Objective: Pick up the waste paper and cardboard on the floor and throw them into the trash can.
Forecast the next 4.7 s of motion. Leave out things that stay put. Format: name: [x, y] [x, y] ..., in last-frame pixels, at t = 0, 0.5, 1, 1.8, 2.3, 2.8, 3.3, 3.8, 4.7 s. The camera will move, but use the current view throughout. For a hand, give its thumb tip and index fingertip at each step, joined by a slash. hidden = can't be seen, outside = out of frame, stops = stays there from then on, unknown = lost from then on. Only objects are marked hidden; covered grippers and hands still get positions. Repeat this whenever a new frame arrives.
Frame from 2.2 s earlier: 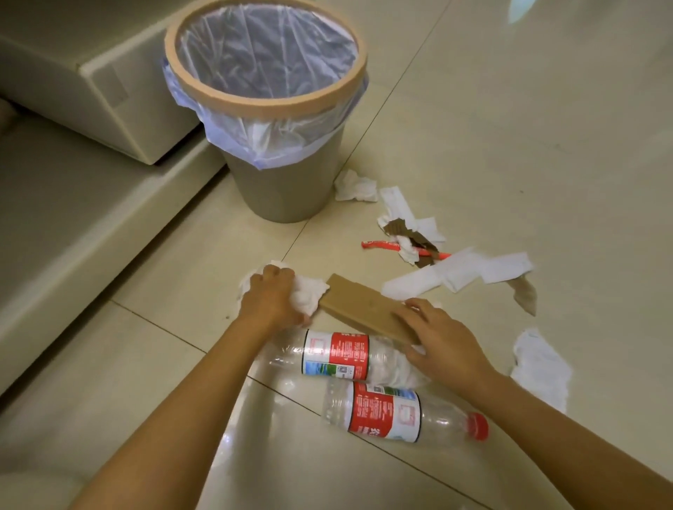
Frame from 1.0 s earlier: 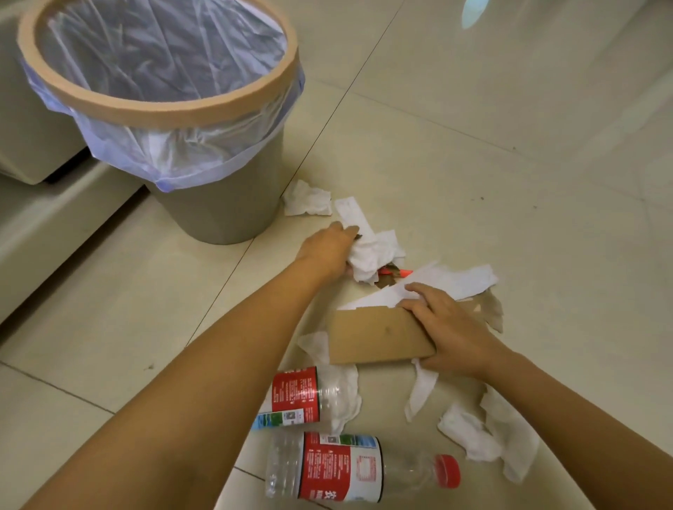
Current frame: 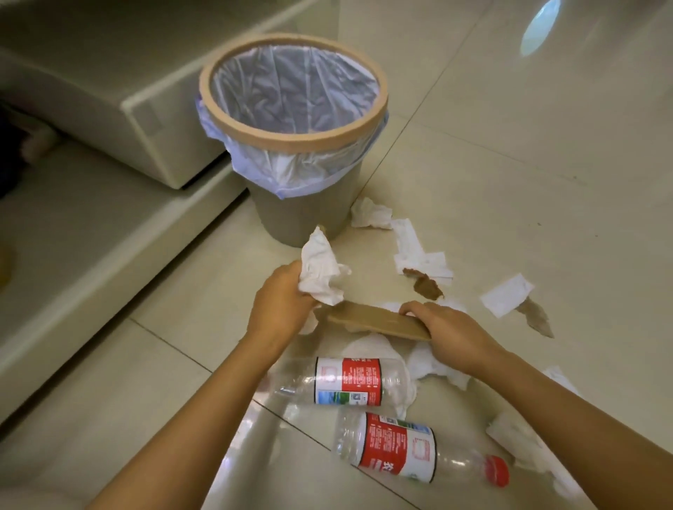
crumpled white tissue: [320, 269] [126, 248] hidden outside hidden hidden hidden hidden hidden
brown cardboard slab: [376, 321] [230, 253] hidden outside outside outside stops
red wrapper strip: [352, 309] [101, 377] hidden outside outside stops
long white paper strip: [431, 360] [284, 335] hidden hidden hidden hidden hidden hidden hidden
dark brown cardboard scrap: [425, 284] [425, 284] [425, 284] [425, 284] [425, 284] [425, 284] [425, 284] [425, 284] [390, 240]
folded white paper strip: [415, 252] [415, 252] [415, 252] [415, 252] [415, 252] [415, 252] [415, 252] [415, 252] [400, 226]
white paper piece with brown scrap: [508, 295] [508, 295] [508, 295] [508, 295] [508, 295] [508, 295] [508, 295] [508, 295] [485, 282]
left hand: [321, 281]/[318, 278] [108, 279]/[87, 258] unknown
right hand: [430, 334]/[399, 313] [304, 291]/[249, 261] unknown

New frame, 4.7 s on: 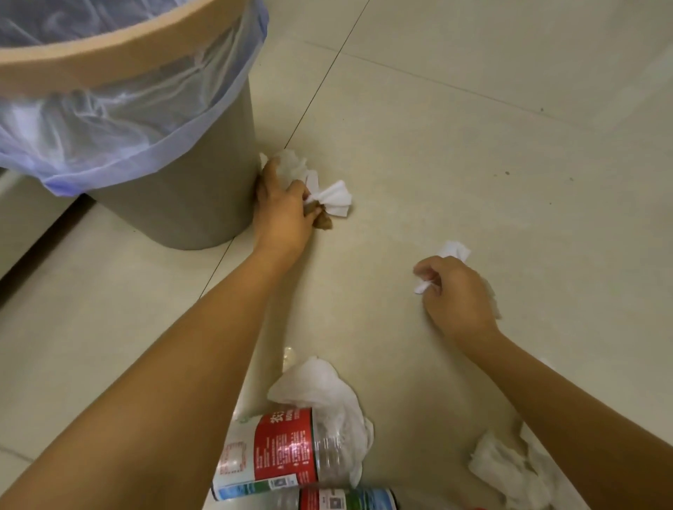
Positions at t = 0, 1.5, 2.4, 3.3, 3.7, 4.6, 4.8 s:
red-capped plastic bottle: [363, 499] [363, 499] [363, 499] [363, 499] [363, 499] [363, 499] outside
dark brown cardboard scrap: [321, 218] [280, 380] hidden hidden hidden hidden hidden
folded white paper strip: [332, 197] [305, 359] hidden hidden hidden hidden hidden
small crumpled tissue: [286, 168] [278, 355] hidden hidden hidden hidden hidden
white paper piece with brown scrap: [447, 261] [357, 331] hidden hidden hidden hidden hidden
thin white tissue: [321, 394] [311, 406] hidden hidden hidden hidden hidden
bunch of white tissues: [517, 471] [517, 471] hidden hidden hidden [565, 452] [542, 439]
left hand: [317, 206]/[304, 201] [283, 382]/[287, 343] unknown
right hand: [443, 285]/[419, 272] [374, 348]/[366, 336] unknown

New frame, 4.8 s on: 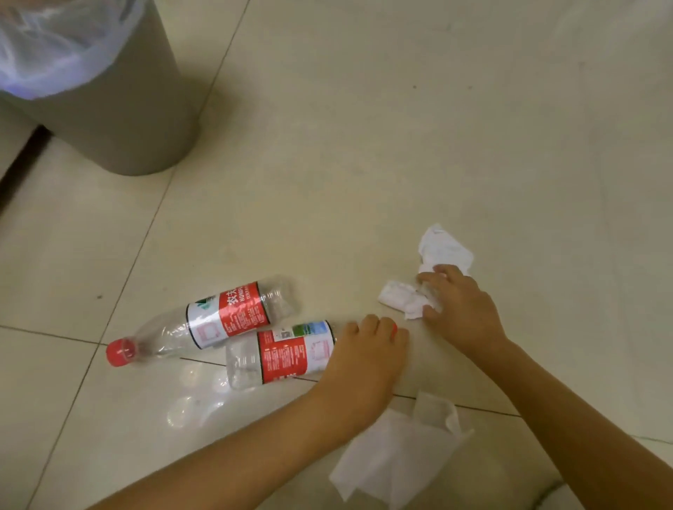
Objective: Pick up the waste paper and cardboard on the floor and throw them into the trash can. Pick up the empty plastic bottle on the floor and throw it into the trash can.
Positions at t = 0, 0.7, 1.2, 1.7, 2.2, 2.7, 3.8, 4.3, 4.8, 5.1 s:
red-capped plastic bottle: [210, 321] [210, 321] [210, 321] [210, 321] [210, 321] [210, 321] [210, 321] [210, 321] [214, 318] [177, 289]
red-capped plastic bottle: [307, 349] [298, 359] stops
bunch of white tissues: [429, 273] [404, 294] [381, 295] [304, 221] [15, 215] outside outside outside hidden hidden
creased white tissue sheet: [400, 452] [411, 458] [391, 433] [269, 300] outside outside outside outside hidden hidden
left hand: [372, 409]/[387, 362] [387, 465]/[462, 415] [372, 397]/[397, 384] [230, 278]/[252, 257] unknown
right hand: [425, 303]/[420, 276] [406, 307]/[395, 300] [390, 302]/[379, 294] [315, 242]/[299, 225] outside unknown

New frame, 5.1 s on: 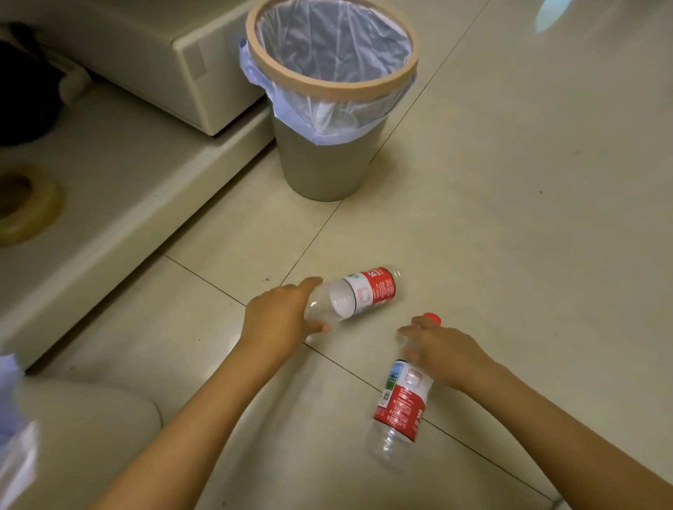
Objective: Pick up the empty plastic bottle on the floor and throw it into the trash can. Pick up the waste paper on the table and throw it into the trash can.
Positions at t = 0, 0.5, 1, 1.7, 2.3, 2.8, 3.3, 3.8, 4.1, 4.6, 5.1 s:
red-capped plastic bottle: [352, 294] [343, 281] [322, 152] outside hidden hidden [299, 77] stops
red-capped plastic bottle: [406, 389] [416, 390] [411, 255] outside hidden hidden outside hidden hidden hidden hidden
left hand: [333, 320]/[321, 272] [340, 261]/[323, 229] [329, 69]/[303, 17] outside [317, 56]/[325, 52] [318, 47]/[315, 35] outside unknown
right hand: [399, 348]/[396, 333] [379, 334]/[382, 304] [374, 173]/[371, 148] outside [337, 61]/[324, 58] [338, 45]/[337, 44] outside unknown

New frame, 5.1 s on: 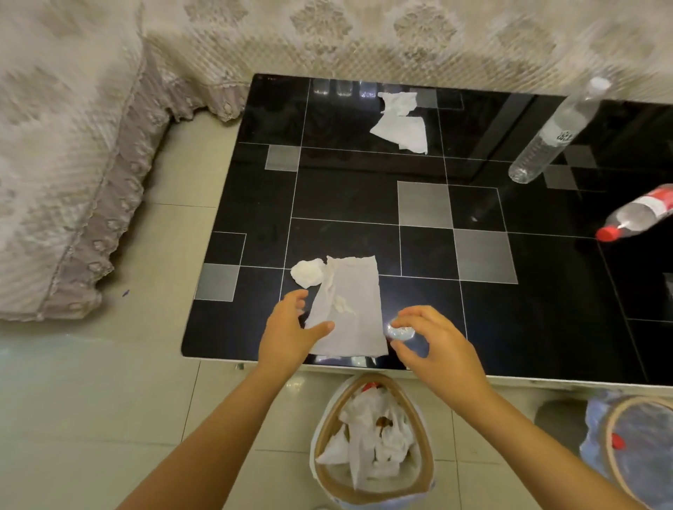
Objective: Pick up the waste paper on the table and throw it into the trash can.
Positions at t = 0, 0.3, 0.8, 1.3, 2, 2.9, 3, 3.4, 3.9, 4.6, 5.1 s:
large white tissue sheet: [350, 305] [356, 303] [349, 313] [332, 275] [356, 156] [349, 135] [349, 135] [349, 136] [351, 141] [351, 327] [356, 438]
torn white tissues: [401, 123] [401, 123] [401, 123] [401, 123] [401, 123] [389, 92] [390, 97] [386, 107] [394, 135] [386, 329] [388, 463]
left hand: [333, 322]/[307, 291] [373, 330]/[342, 268] [340, 300]/[347, 288] [333, 296]/[326, 257] [347, 151]/[350, 140] [338, 139]/[337, 121] [337, 139]/[337, 122] [338, 139]/[338, 123] [342, 136]/[340, 129] [354, 322]/[356, 313] [372, 455]/[352, 419]
right hand: [394, 341]/[390, 326] [394, 335]/[391, 316] [372, 302]/[371, 287] [358, 282]/[357, 269] [385, 173]/[386, 154] [390, 112]/[382, 84] [395, 118]/[387, 74] [386, 116]/[381, 105] [391, 137]/[400, 113] [381, 334]/[390, 314] [387, 468]/[390, 451]

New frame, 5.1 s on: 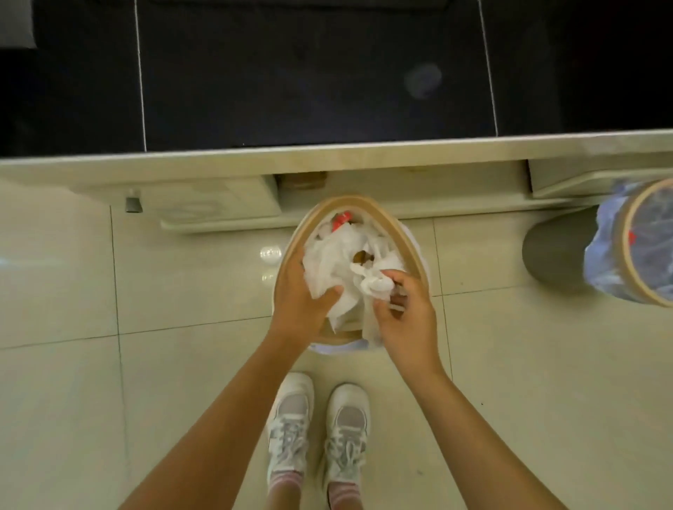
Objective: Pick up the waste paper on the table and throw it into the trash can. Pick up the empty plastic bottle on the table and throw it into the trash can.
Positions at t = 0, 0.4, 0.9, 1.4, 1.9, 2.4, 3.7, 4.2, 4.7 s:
large white tissue sheet: [328, 268] [328, 258] [354, 269] stops
torn white tissues: [375, 286] [375, 271] [374, 281] hidden hidden hidden hidden hidden hidden
left hand: [352, 281]/[320, 249] [343, 306]/[339, 265] [366, 272]/[364, 248] unknown
right hand: [374, 294]/[378, 271] [359, 300]/[359, 274] [366, 288]/[364, 258] outside outside outside outside outside outside

